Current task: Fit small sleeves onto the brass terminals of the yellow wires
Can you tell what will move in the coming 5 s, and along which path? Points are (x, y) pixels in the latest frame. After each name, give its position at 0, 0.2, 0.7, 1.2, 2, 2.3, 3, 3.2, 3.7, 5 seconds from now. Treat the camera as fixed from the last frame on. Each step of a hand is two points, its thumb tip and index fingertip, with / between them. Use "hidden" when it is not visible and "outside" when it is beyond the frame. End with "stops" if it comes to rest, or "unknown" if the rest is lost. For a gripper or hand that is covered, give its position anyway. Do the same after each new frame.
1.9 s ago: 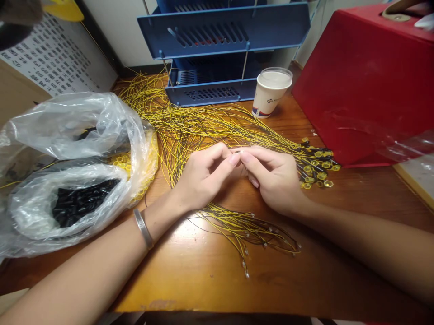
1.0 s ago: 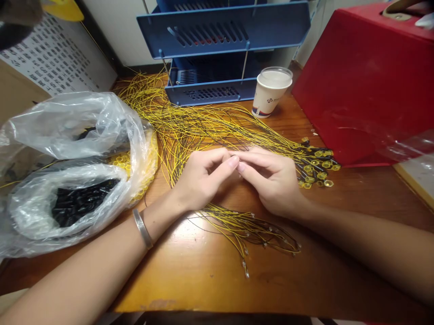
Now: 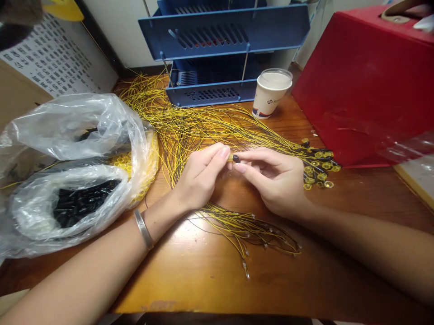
yellow wire with black sleeve: (235, 158) (237, 155) (239, 155) (239, 153) (243, 152) (241, 149) (240, 155) (239, 154) (260, 154) (308, 151)
left hand: (230, 148)/(225, 175) (227, 144)/(226, 162) (236, 151)/(229, 156) (238, 152)/(231, 156) (251, 162)/(241, 164) (245, 153)/(234, 155) (233, 159)/(241, 154) (231, 156)/(239, 153) (244, 166)/(246, 162) (248, 213)/(245, 217)
right hand: (234, 166)/(232, 157) (237, 161)/(235, 155) (239, 160)/(237, 156) (239, 159)/(238, 155) (245, 154)/(241, 149) (241, 156)/(237, 150) (241, 160)/(235, 155) (240, 159)/(235, 155) (247, 156)/(259, 151) (324, 155)/(304, 146)

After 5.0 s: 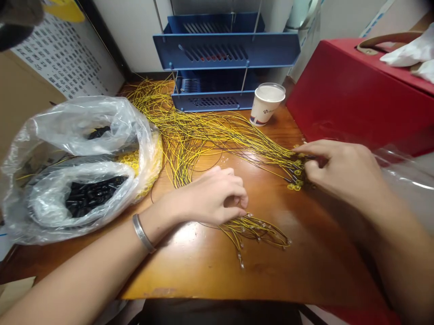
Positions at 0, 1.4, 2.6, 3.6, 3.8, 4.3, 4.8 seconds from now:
long yellow wire with terminal: hidden (238, 158) (275, 139) (254, 153) (272, 141) (274, 140) (259, 143)
left hand: (244, 210)/(241, 214) (239, 161)/(235, 165) (237, 165)/(238, 170) (236, 164)/(239, 167) (236, 164)/(236, 172) (240, 167)/(241, 174) (238, 189)/(232, 197)
right hand: (312, 161)/(295, 152) (240, 154)/(238, 156) (267, 129)/(253, 139) (243, 153)/(250, 180) (264, 139)/(250, 143) (266, 136)/(252, 146) (257, 148)/(243, 163)

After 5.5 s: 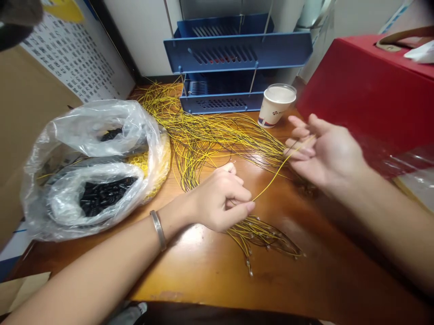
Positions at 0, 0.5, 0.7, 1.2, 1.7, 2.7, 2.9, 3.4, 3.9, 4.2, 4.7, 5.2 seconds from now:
long yellow wire with terminal: (278, 172) (269, 145) (258, 150) (241, 142) (260, 155) (250, 162) (251, 163) (251, 159) (252, 164) (249, 159) (249, 157) (252, 158)
left hand: (252, 205)/(222, 209) (251, 177)/(234, 191) (252, 181)/(233, 196) (238, 158)/(229, 175) (249, 171)/(246, 183) (244, 167)/(244, 175) (246, 168)/(245, 176) (243, 165)/(242, 169) (245, 170)/(243, 175) (238, 165)/(239, 171) (238, 159)/(235, 171) (240, 162)/(239, 171)
right hand: (305, 120)/(297, 120) (310, 114)/(300, 117) (281, 129)/(272, 139) (265, 153)/(270, 155) (248, 156)/(238, 164) (254, 156)/(243, 161) (254, 157)/(248, 173) (254, 154)/(247, 144) (252, 162)/(244, 168) (260, 153)/(249, 152) (259, 152)/(250, 153) (263, 150)/(252, 150)

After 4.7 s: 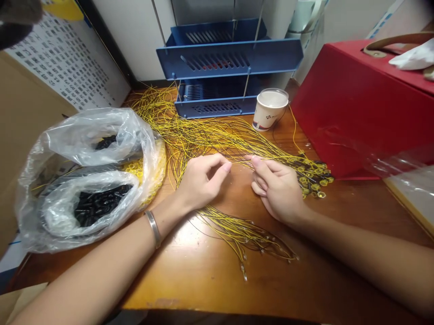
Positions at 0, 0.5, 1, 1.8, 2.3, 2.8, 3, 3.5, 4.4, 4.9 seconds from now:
long yellow wire with terminal: (241, 162) (245, 164) (246, 165) (302, 143) (317, 124) (333, 124) (339, 160) (337, 209) (329, 209) (333, 212)
left hand: (231, 165)/(229, 176) (233, 167)/(232, 176) (235, 166)/(235, 174) (239, 170)/(240, 173) (231, 164)/(231, 170) (228, 163)/(229, 167) (231, 166)/(234, 169) (228, 162)/(228, 163) (229, 164)/(232, 167) (229, 166)/(229, 170)
right hand: (251, 158)/(243, 158) (254, 157)/(245, 155) (255, 155)/(244, 153) (243, 164)/(233, 169) (239, 158)/(236, 160) (250, 153)/(247, 154) (237, 163)/(233, 164) (247, 153)/(244, 157) (242, 155)/(236, 159) (245, 153)/(239, 150)

